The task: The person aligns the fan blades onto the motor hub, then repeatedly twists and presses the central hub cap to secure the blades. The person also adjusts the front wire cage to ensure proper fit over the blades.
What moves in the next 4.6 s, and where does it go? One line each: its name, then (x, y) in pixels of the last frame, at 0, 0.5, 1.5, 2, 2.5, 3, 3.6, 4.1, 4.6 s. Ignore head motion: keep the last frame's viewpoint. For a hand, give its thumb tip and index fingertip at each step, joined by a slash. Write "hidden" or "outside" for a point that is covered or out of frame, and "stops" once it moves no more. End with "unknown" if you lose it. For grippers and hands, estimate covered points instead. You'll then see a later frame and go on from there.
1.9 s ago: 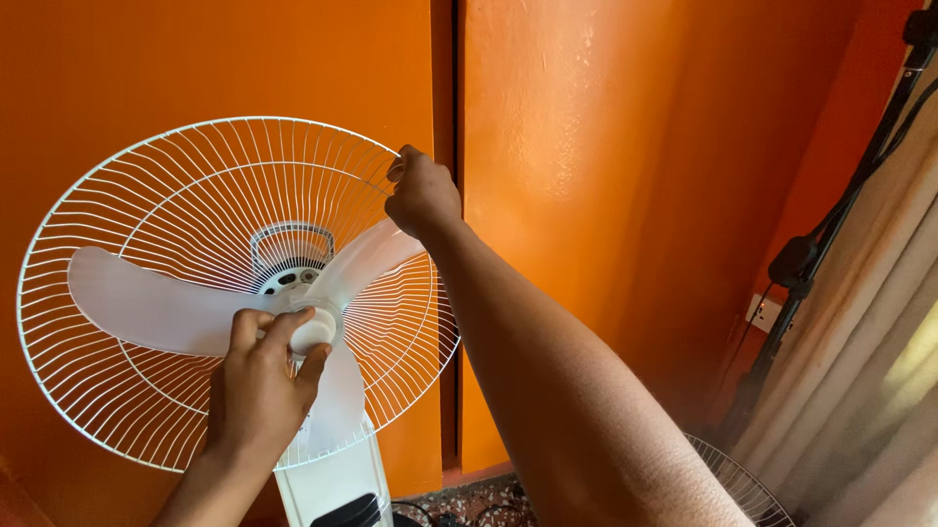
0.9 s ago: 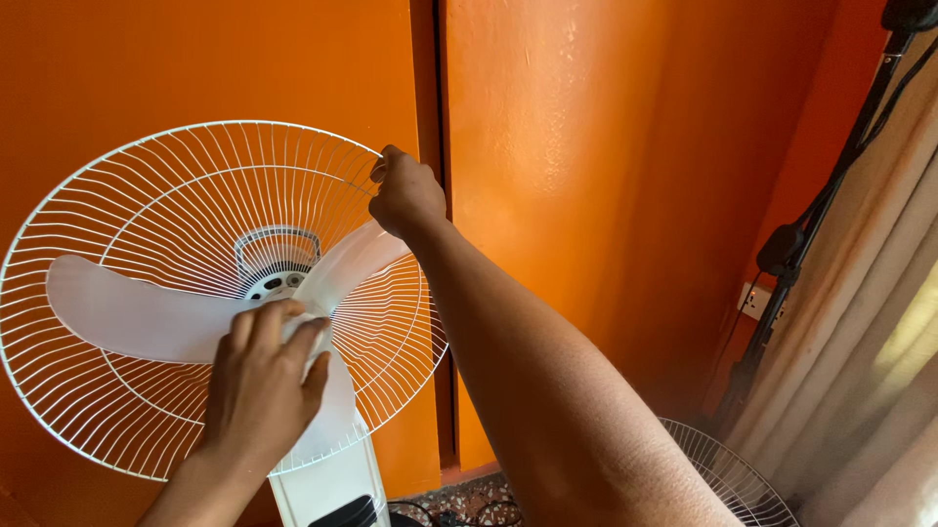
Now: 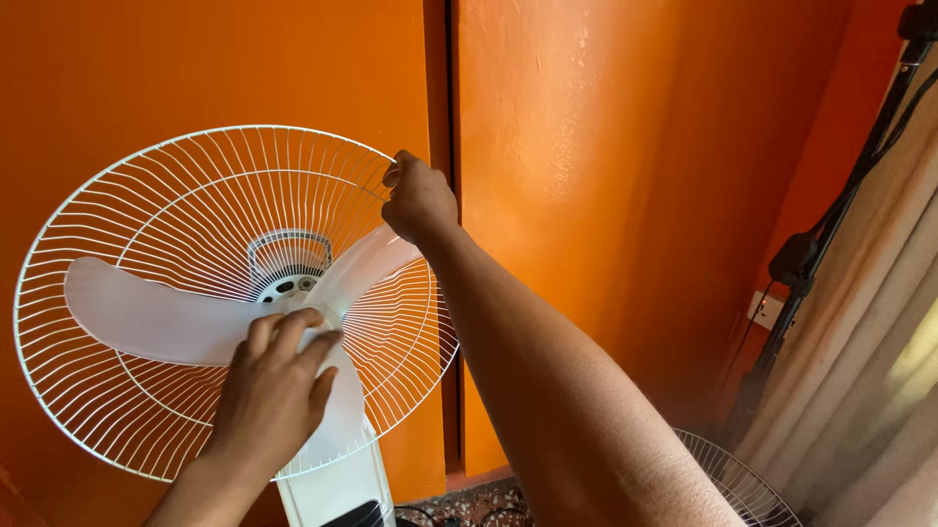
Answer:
white hub cap: (312, 337) (309, 339) (309, 340) (310, 340) (309, 339) (323, 343) (328, 351) (324, 352) (328, 374)
translucent three-blade fan rotor: (306, 324) (305, 325) (304, 328) (308, 326) (307, 326) (319, 330) (330, 336) (329, 336) (335, 354)
white standing fan with rear wire cage: (262, 296) (264, 296) (262, 297) (269, 298) (269, 297) (269, 306) (271, 310) (275, 310) (297, 318)
left hand: (333, 373)/(336, 331) (316, 372)/(283, 348) (336, 381)/(322, 330) (329, 377)/(325, 323) (321, 377)/(321, 329) (330, 375)/(336, 332) (338, 375)/(344, 336) (334, 384)/(343, 342) (338, 407)/(341, 362)
right hand: (402, 205)/(394, 180) (402, 205)/(394, 179) (396, 205)/(392, 182) (398, 208)/(391, 183) (395, 182)/(392, 181) (400, 178)/(400, 179) (404, 182)/(408, 179) (411, 183)/(412, 183) (446, 187)/(452, 179)

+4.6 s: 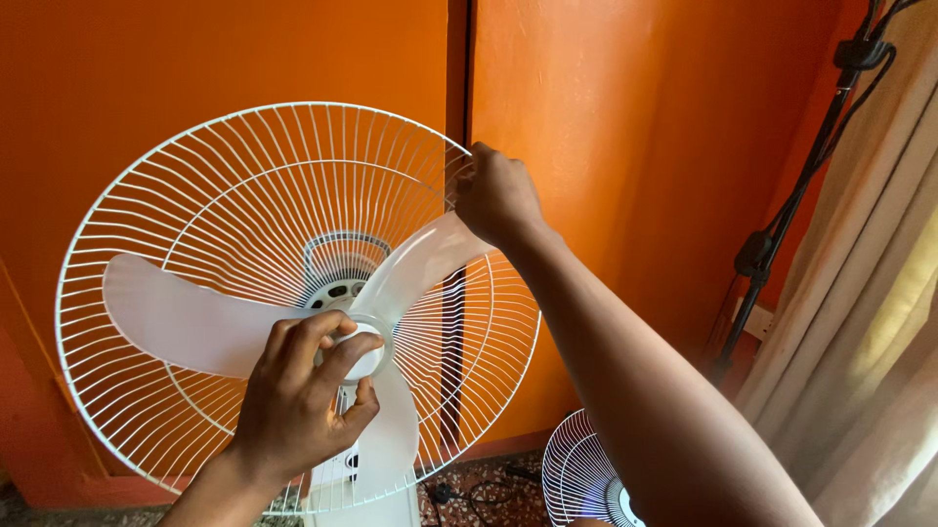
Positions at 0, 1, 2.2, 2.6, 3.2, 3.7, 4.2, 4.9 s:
white hub cap: (358, 351) (354, 383) (363, 359) (368, 345) (364, 350) (362, 348) (355, 339) (362, 340)
translucent three-blade fan rotor: (352, 338) (355, 369) (353, 342) (359, 331) (354, 335) (354, 336) (347, 328) (348, 326)
white standing fan with rear wire cage: (318, 302) (368, 321) stops
left hand: (367, 383)/(372, 339) (327, 418)/(256, 401) (299, 355)/(343, 386) (306, 334)/(341, 358) (302, 338)/(337, 370) (304, 332)/(330, 381) (296, 337)/(319, 357) (295, 336)/(324, 357)
right hand: (467, 179)/(472, 172) (420, 364)/(477, 300) (385, 338)/(341, 403) (406, 325)/(337, 372) (385, 324)/(342, 380) (378, 325)/(339, 384) (393, 328)/(316, 366) (400, 331)/(323, 370)

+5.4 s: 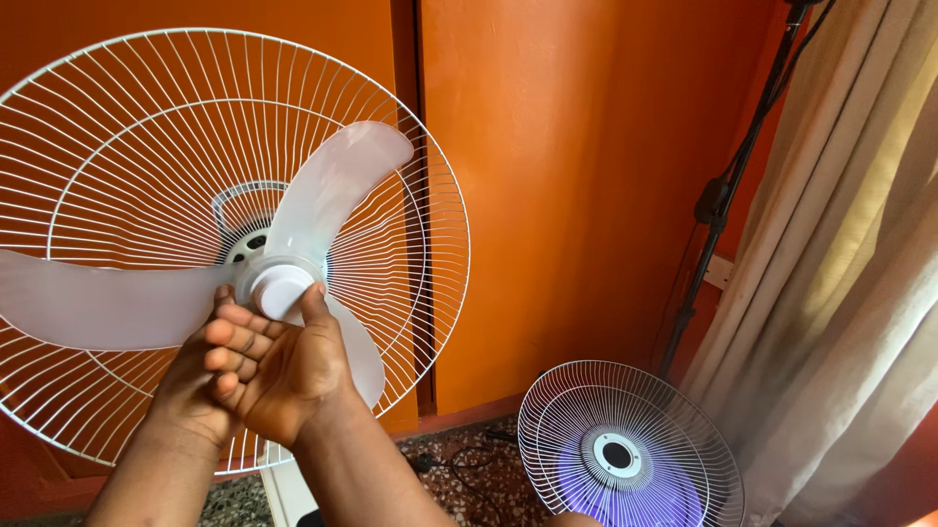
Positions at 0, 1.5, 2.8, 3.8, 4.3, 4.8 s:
left hand: (221, 289)/(255, 317) (217, 285)/(260, 316) (219, 281)/(285, 311) (213, 288)/(258, 329) stops
right hand: (327, 291)/(234, 318) (322, 280)/(236, 325) (320, 292)/(236, 329) (339, 305)/(251, 335) (347, 307)/(256, 334) (366, 315)/(275, 333)

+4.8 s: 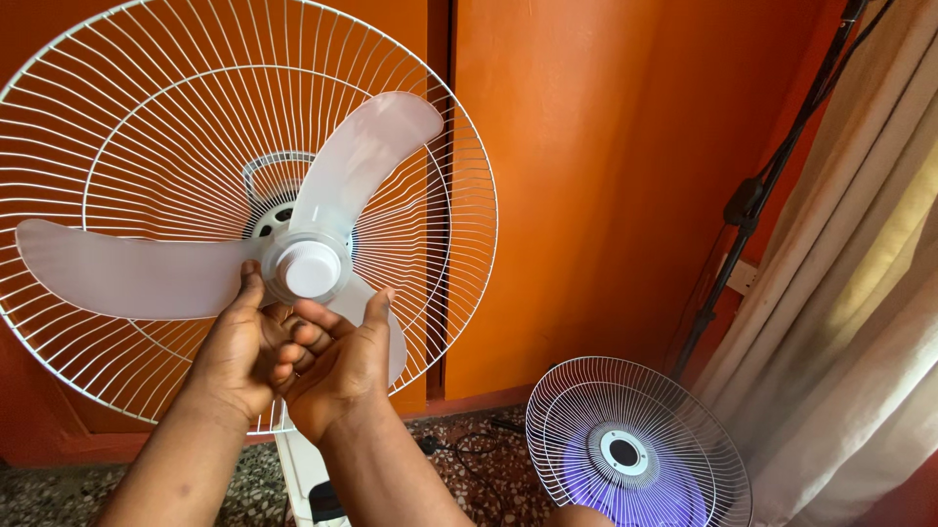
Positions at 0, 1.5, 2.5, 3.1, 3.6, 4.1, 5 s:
right hand: (397, 298)/(307, 311) (342, 243)/(302, 306) (339, 298)/(304, 313) (362, 290)/(308, 318) (352, 292)/(302, 316) (351, 288)/(301, 314) (376, 288)/(313, 312)

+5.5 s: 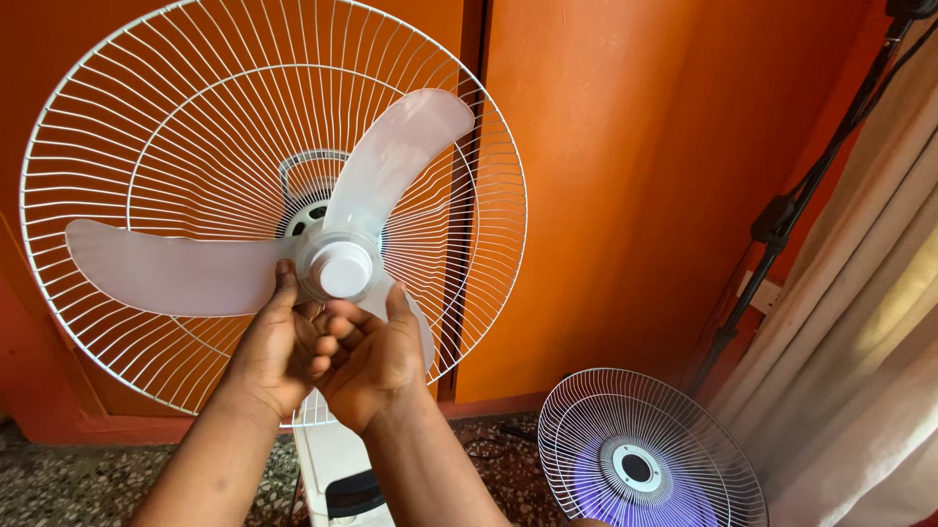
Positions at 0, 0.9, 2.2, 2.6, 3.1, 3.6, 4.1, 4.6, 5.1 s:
left hand: (281, 262)/(328, 305) (279, 259)/(322, 300) (281, 258)/(330, 305) (281, 262)/(328, 305) (281, 262)/(326, 293) (275, 263)/(326, 312) (275, 261)/(326, 319) (282, 261)/(341, 313) (275, 266)/(323, 275)
right hand: (407, 288)/(339, 307) (394, 280)/(315, 302) (387, 290)/(320, 308) (402, 274)/(327, 299) (360, 243)/(325, 303) (369, 296)/(317, 313) (365, 299)/(318, 321) (381, 282)/(328, 317) (407, 287)/(364, 302)

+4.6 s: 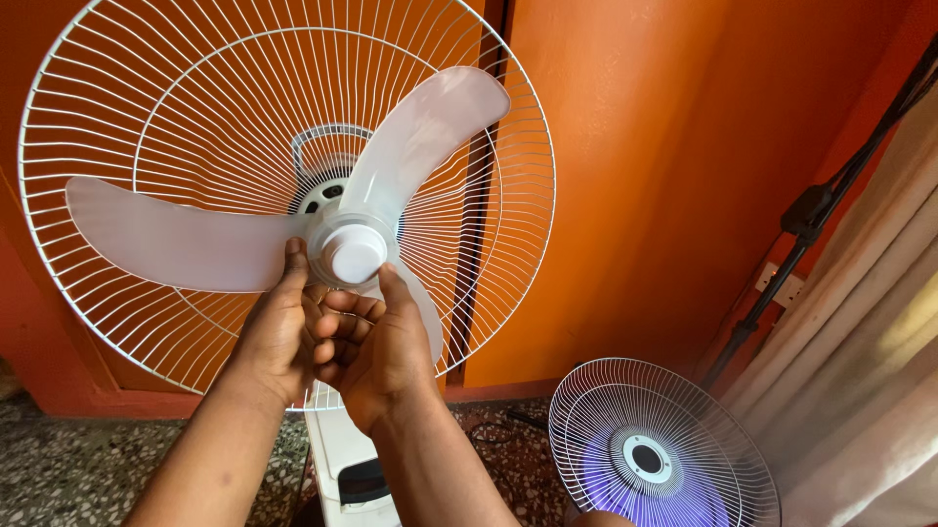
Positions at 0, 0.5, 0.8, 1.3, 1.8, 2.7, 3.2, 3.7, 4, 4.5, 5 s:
left hand: (292, 242)/(352, 298) (285, 248)/(333, 258) (283, 262)/(356, 286) (283, 251)/(346, 273) (283, 242)/(340, 259) (282, 253)/(344, 283) (283, 246)/(346, 280) (286, 247)/(341, 292) (286, 245)/(340, 276) (284, 258)/(311, 306) (289, 263)/(326, 304)
right hand: (395, 267)/(339, 302) (421, 273)/(376, 287) (403, 276)/(351, 300) (402, 285)/(360, 300) (409, 269)/(377, 285) (396, 254)/(331, 295) (386, 260)/(343, 295) (370, 266)/(337, 302) (387, 257)/(328, 294) (385, 258)/(317, 298) (388, 273)/(318, 294)

